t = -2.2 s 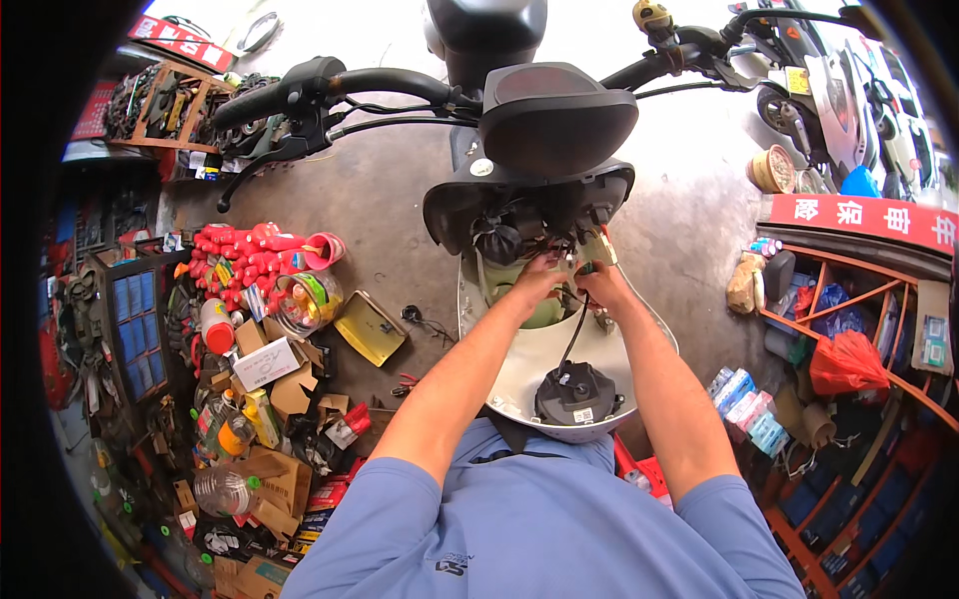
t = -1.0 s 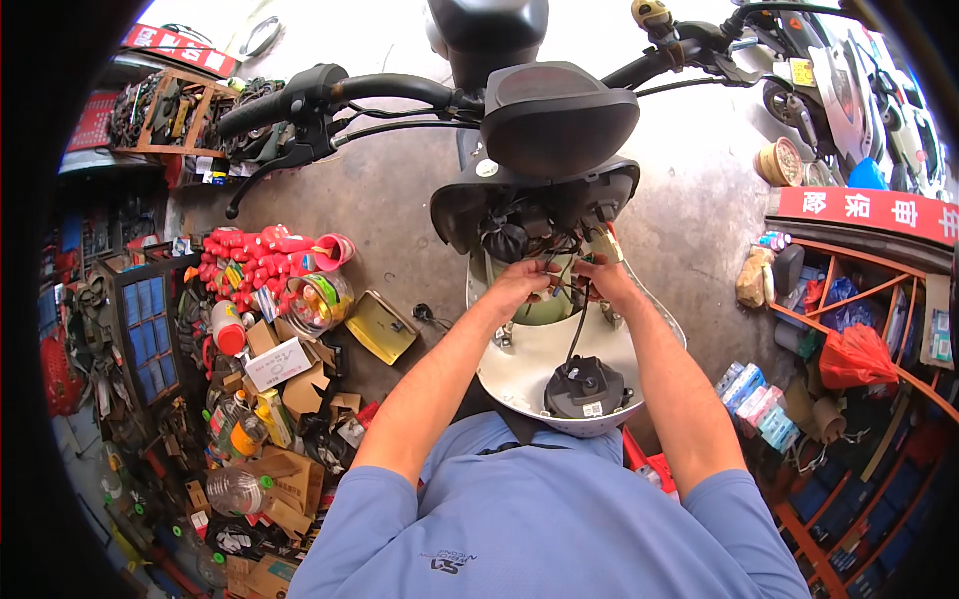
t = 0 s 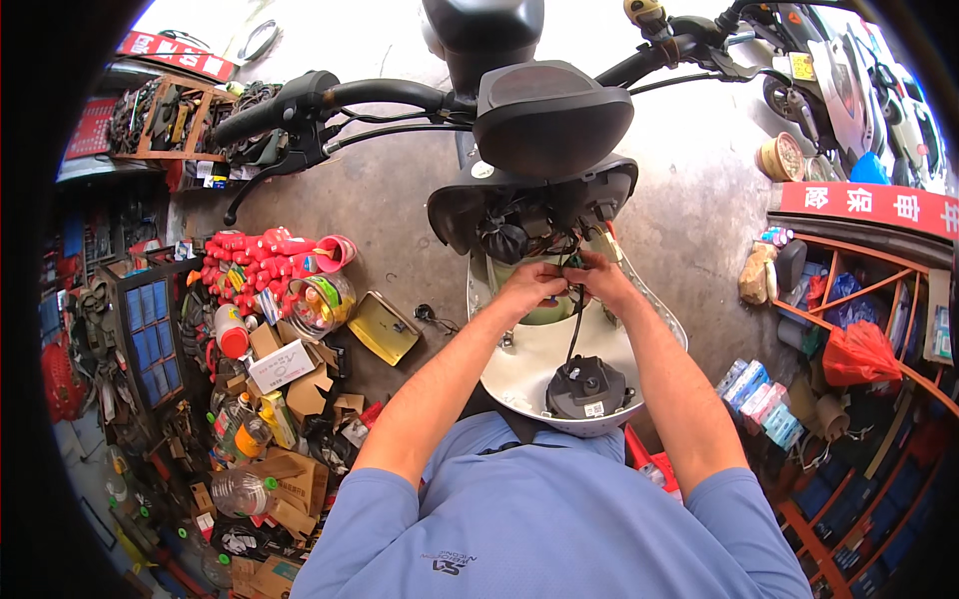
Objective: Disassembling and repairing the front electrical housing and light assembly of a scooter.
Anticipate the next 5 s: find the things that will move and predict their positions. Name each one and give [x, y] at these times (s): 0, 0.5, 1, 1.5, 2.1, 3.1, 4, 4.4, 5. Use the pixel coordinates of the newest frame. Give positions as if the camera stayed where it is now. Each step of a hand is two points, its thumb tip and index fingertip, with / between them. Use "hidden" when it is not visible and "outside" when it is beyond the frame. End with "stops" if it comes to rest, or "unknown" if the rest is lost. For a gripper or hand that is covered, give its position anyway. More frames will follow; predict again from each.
wiring harness with plastic connectors: [559, 271] [559, 267] [559, 265] [552, 270] [551, 270] [551, 290] [540, 278] [546, 271] [551, 267]
left hand: [558, 280]/[566, 277] [548, 280]/[559, 268] [555, 269]/[560, 263] [547, 271]/[552, 265] [545, 275]/[553, 263] [540, 314]/[531, 316] [545, 295]/[545, 282] [554, 285]/[550, 275] [566, 279]/[562, 274]

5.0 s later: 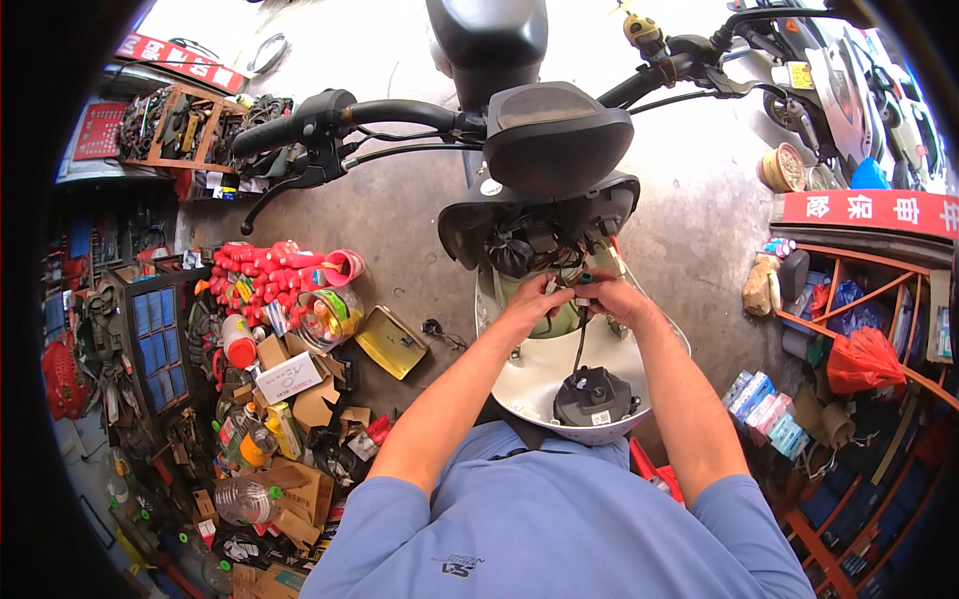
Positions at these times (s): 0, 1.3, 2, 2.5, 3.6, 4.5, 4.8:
black headlight cable: [583, 328] [606, 326] [605, 325] [596, 327] [593, 326] [590, 325] [598, 323]
left hand: [571, 293]/[568, 288] [573, 280]/[567, 273] [573, 285]/[568, 274] [569, 284]/[559, 275] [555, 282]/[559, 275] stops
right hand: [578, 288]/[574, 287] [596, 281]/[598, 298] [594, 281]/[591, 290] [586, 288]/[577, 285] [612, 287]/[607, 288] stops

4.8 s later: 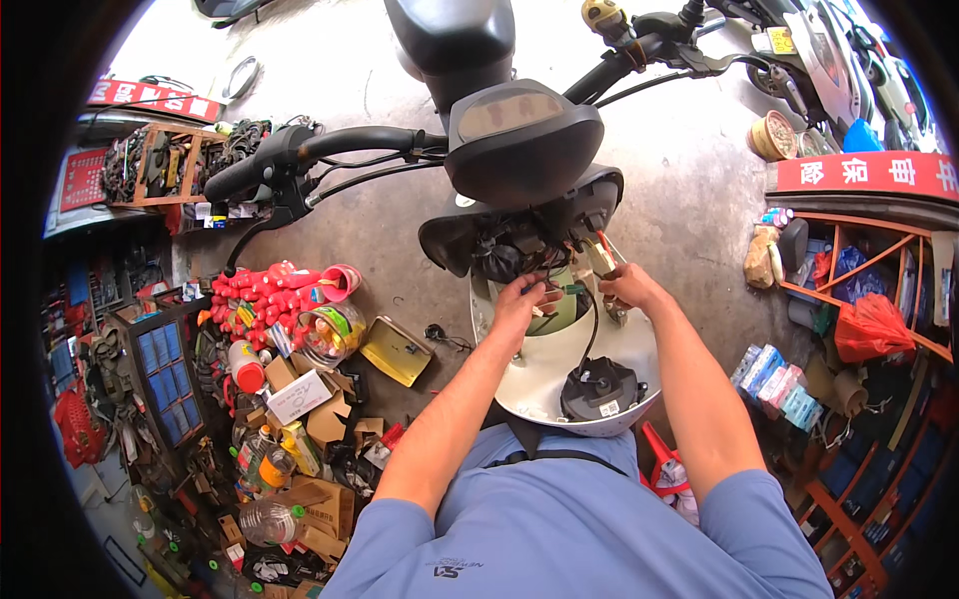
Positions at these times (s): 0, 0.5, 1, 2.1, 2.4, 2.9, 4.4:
black headlight cable: [595, 319] [596, 331] [588, 340] stops
right hand: [601, 286]/[603, 288] [582, 301]/[580, 298] [558, 317]/[558, 296] [564, 314]/[571, 312] [563, 313]/[570, 309] [564, 311]/[573, 311] [587, 285]/[583, 289]

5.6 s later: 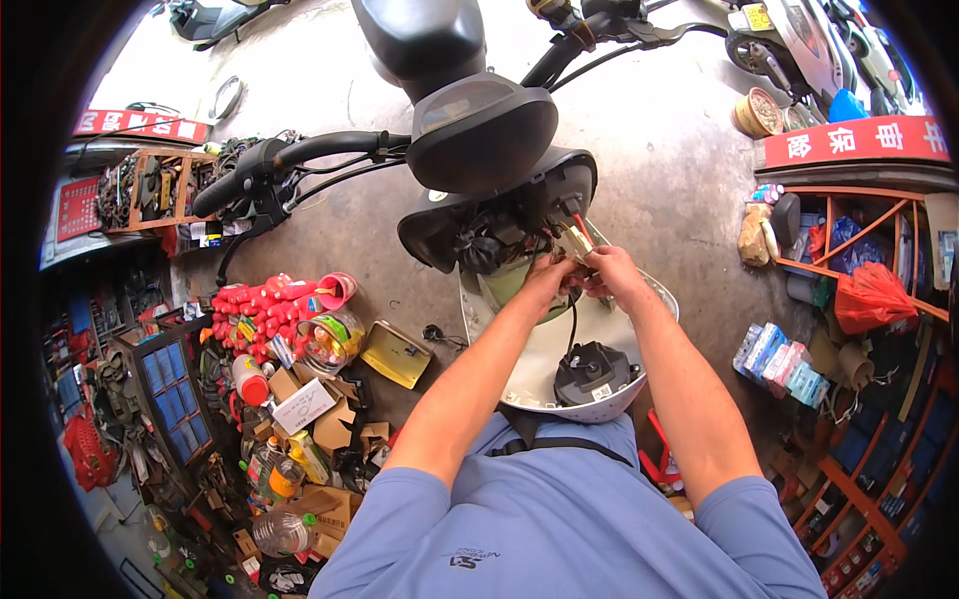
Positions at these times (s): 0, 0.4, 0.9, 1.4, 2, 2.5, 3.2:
wiring harness with plastic connectors: [563, 265] [544, 280] [550, 280] [550, 279] stops
left hand: [576, 260]/[578, 262] [554, 270]/[557, 275] [556, 267]/[557, 269] [558, 266]/[558, 269] [559, 265]/[561, 272] [558, 271]/[561, 280] [557, 274]/[553, 278]
right hand: [588, 258]/[582, 261] [573, 277]/[572, 281] [571, 291]/[572, 294] [573, 288]/[571, 284] [573, 285]/[568, 270] [571, 283]/[566, 273] [604, 393]/[619, 378]

